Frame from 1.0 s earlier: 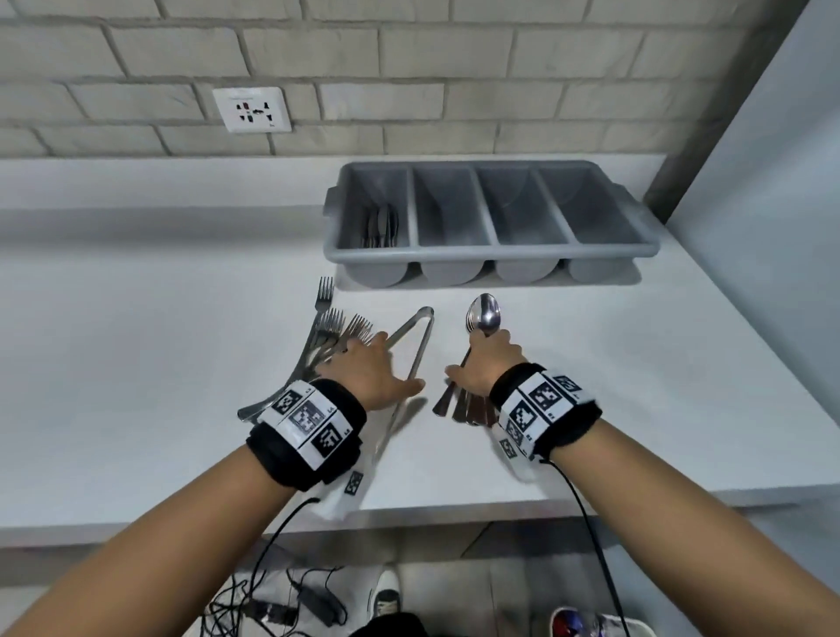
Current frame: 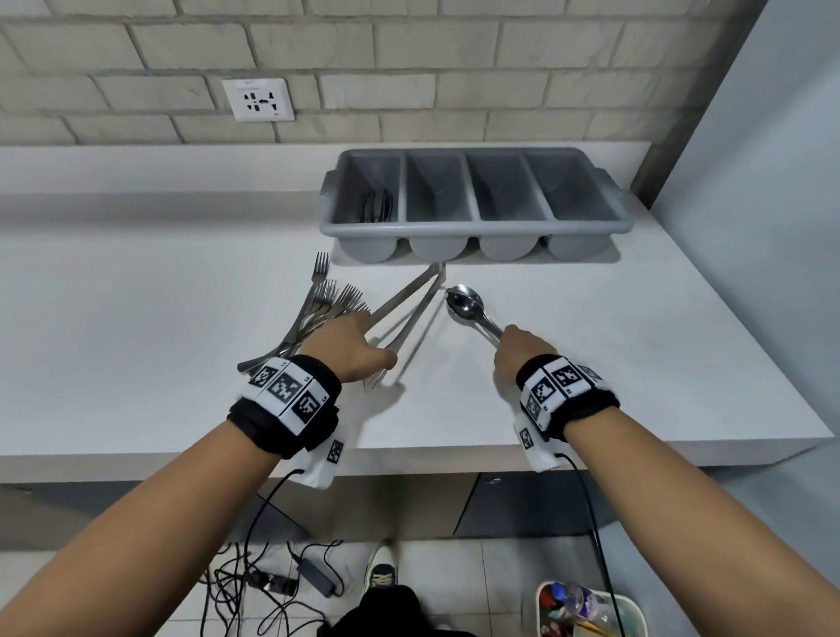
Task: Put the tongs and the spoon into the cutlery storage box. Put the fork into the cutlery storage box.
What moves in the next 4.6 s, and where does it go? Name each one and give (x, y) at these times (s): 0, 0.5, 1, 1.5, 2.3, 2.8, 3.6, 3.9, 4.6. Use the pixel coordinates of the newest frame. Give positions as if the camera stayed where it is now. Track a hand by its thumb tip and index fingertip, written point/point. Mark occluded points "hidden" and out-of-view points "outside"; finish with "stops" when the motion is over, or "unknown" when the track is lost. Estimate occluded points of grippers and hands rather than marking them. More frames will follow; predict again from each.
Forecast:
metal tongs: (404, 313) (426, 192) (438, 181) (441, 203) stops
bunch of metal spoons: (487, 323) (523, 224) (508, 176) (489, 196) stops
bunch of metal forks: (304, 326) (304, 326) (304, 326) (304, 326) (313, 319) (338, 320) (365, 328) (384, 314) (431, 246)
left hand: (394, 355)/(379, 330) (425, 209)/(417, 200) (452, 184)/(446, 183) (464, 214)/(451, 203) (322, 309)/(288, 301) (324, 340)/(321, 336) (351, 327)/(360, 333) (379, 321)/(384, 328) (416, 266)/(424, 269)
right hand: (510, 355)/(510, 347) (539, 255)/(539, 257) (518, 195)/(520, 204) (497, 212)/(497, 217) (391, 288)/(386, 280) (363, 324)/(354, 312) (404, 293)/(399, 295) (414, 280)/(409, 273) (463, 208)/(477, 194)

